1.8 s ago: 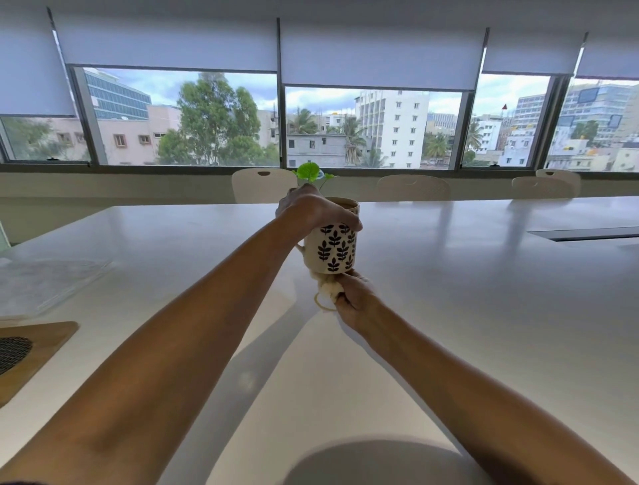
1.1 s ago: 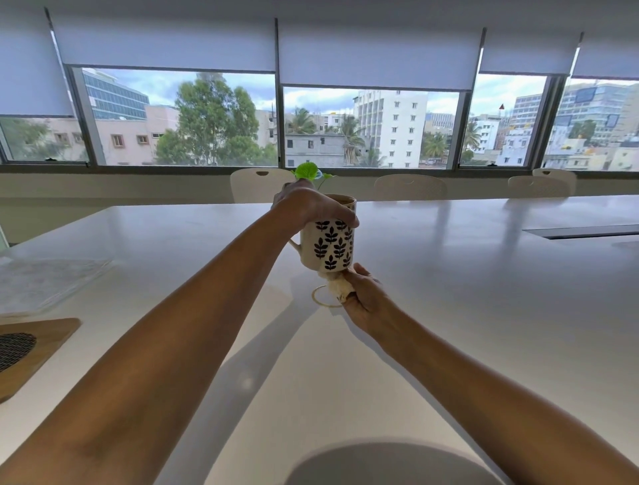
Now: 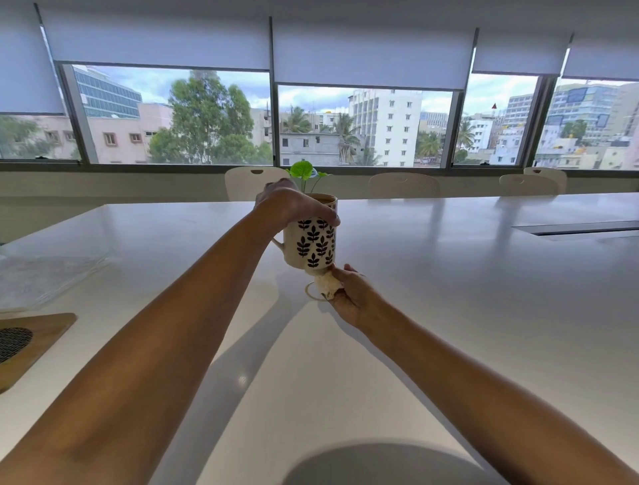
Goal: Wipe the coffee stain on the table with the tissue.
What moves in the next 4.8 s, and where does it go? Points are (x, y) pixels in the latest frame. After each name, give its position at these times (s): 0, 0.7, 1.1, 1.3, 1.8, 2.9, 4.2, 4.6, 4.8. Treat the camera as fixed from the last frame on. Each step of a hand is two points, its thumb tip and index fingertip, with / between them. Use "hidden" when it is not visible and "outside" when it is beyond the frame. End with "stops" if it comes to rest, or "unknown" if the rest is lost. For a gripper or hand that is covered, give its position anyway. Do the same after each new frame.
cream mug with black leaf pattern: (310, 236) (277, 240) (265, 241) (264, 242) (262, 244) (245, 239) (198, 226) stops
crumpled stained tissue: (326, 283) (336, 275) (332, 273) (309, 288) (309, 298) (326, 286) (163, 291) (222, 265) (287, 259)
left hand: (339, 214)/(301, 207) (305, 223)/(271, 215) (293, 223)/(260, 214) (289, 224)/(256, 214) (287, 228)/(257, 219) (268, 222)/(239, 212) (219, 209)/(192, 202) stops
right hand: (320, 269)/(335, 258) (338, 265)/(326, 260) (332, 270)/(337, 272) (294, 290)/(314, 300) (302, 308)/(307, 292) (333, 292)/(325, 277) (172, 304)/(161, 289) (224, 266)/(224, 257) (286, 264)/(288, 256)

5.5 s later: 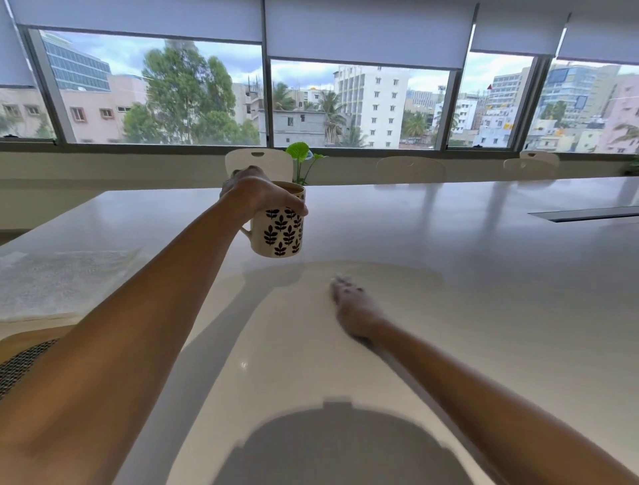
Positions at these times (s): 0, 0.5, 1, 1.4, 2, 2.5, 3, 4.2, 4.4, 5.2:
cream mug with black leaf pattern: (278, 223) (309, 225) (306, 225) (302, 225) (319, 231) (334, 233) (351, 230) (389, 254) stops
crumpled stained tissue: (338, 283) (363, 334) (418, 259) (287, 273) (375, 270) (437, 284) (370, 347) (472, 245) (471, 248) (458, 244)
left hand: (306, 205)/(270, 198) (339, 207)/(300, 197) (335, 209)/(295, 201) (331, 209)/(292, 201) (346, 215)/(306, 204) (363, 216)/(322, 204) (380, 213)/(339, 203) (415, 241)/(375, 229) (415, 244)/(374, 232) (418, 216)/(394, 197)
right hand: (344, 292)/(335, 272) (375, 336)/(354, 317) (414, 264)/(414, 255) (295, 275)/(284, 265) (384, 272)/(373, 263) (440, 291)/(436, 276) (385, 348)/(356, 330) (475, 245)/(466, 235) (475, 246)/(464, 239) (464, 243)/(460, 235)

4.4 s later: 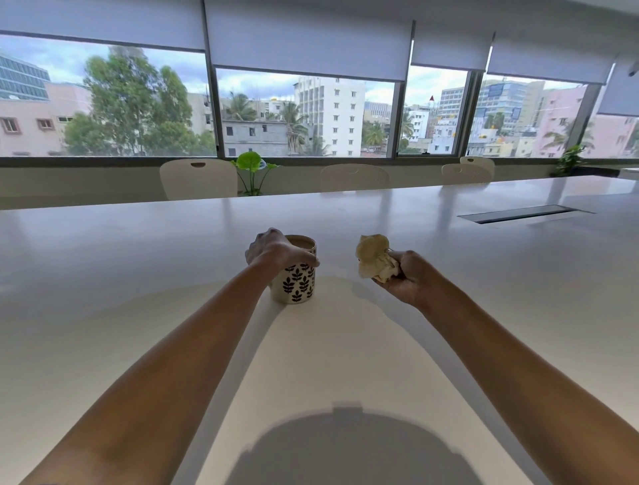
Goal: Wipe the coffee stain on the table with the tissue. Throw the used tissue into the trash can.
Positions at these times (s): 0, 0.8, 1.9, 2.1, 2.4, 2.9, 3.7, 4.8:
crumpled stained tissue: (376, 258) (358, 255) (6, 379) outside hidden hidden hidden hidden
left hand: (321, 257)/(282, 245) (314, 227)/(291, 207) outside outside unknown
right hand: (381, 256)/(368, 248) (365, 253)/(356, 246) (31, 400)/outside outside unknown

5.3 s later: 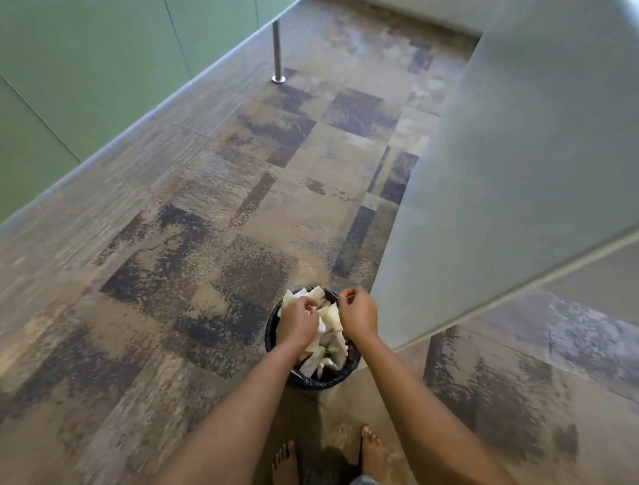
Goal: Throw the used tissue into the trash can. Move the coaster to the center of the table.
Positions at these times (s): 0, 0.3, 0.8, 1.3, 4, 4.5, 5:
left hand: (312, 309)/(316, 304) (332, 229)/(337, 231) outside outside unknown
right hand: (344, 294)/(343, 296) (346, 200)/(343, 199) outside outside unknown

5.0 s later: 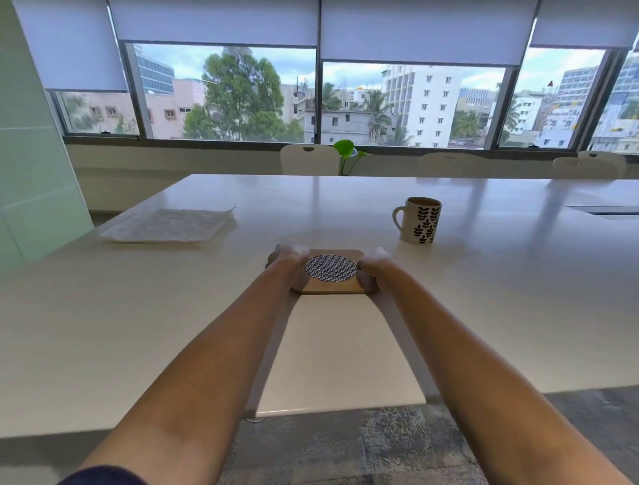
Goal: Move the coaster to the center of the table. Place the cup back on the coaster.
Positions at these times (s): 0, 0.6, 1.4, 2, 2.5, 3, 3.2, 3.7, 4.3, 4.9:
cream mug with black leaf pattern: (420, 221) (420, 221) (420, 221) (420, 221) (421, 221) (417, 209) (405, 206) (352, 222) (340, 246) (332, 245)
left hand: (301, 259)/(301, 260) (304, 264)/(294, 263) (350, 196)/(352, 206) (396, 199)/(399, 212) (398, 200)/(398, 218) (390, 191)/(397, 204) (375, 189)/(384, 201) (320, 198)/(329, 214) (307, 222)/(315, 236) (298, 220)/(307, 237)
right hand: (358, 272)/(364, 266) (363, 279)/(369, 267) (404, 201)/(421, 194) (411, 208)/(433, 195) (411, 223)/(429, 204) (407, 210)/(424, 190) (393, 206)/(413, 185) (339, 218)/(365, 198) (324, 241)/(357, 218) (315, 242)/(348, 218)

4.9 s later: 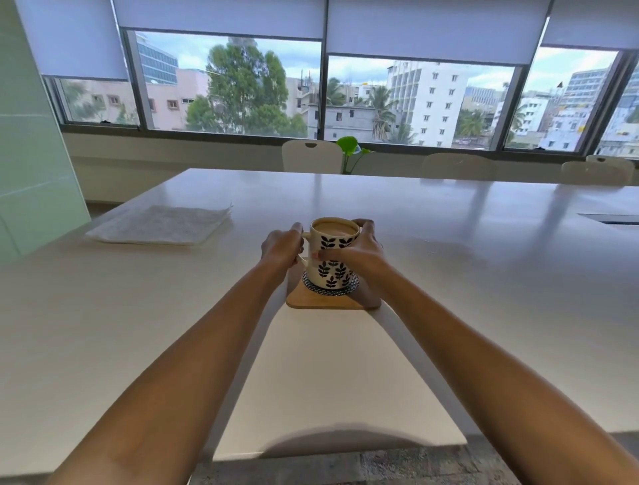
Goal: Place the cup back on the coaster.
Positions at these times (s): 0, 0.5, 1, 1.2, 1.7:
right hand: (314, 250)/(350, 225) (311, 254)/(349, 229) (312, 255)/(346, 230) (318, 255)/(345, 228) (335, 249)/(356, 227)

